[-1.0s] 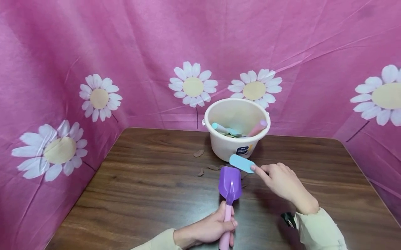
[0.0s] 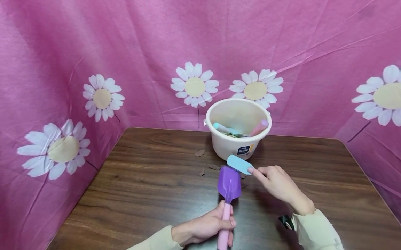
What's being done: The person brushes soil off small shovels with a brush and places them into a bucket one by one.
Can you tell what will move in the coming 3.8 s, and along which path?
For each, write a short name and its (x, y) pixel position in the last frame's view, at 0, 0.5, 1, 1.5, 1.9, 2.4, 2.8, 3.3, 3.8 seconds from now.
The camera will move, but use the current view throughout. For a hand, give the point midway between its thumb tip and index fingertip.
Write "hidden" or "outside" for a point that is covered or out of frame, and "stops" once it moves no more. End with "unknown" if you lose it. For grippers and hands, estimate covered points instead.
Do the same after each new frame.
purple shovel with pink handle: (228, 199) (227, 198) (228, 200) (227, 197) (225, 188) (219, 166) (219, 146) (225, 126) (231, 123)
light blue brush: (244, 167) (234, 186) (247, 174) (251, 167) (255, 173) (259, 173) (272, 176) (290, 177) (291, 181)
left hand: (240, 221) (238, 219) (238, 224) (236, 222) (234, 211) (218, 182) (211, 158) (222, 135) (232, 128)
right hand: (261, 179) (254, 195) (264, 185) (268, 181) (272, 184) (278, 185) (291, 189) (305, 186) (307, 191)

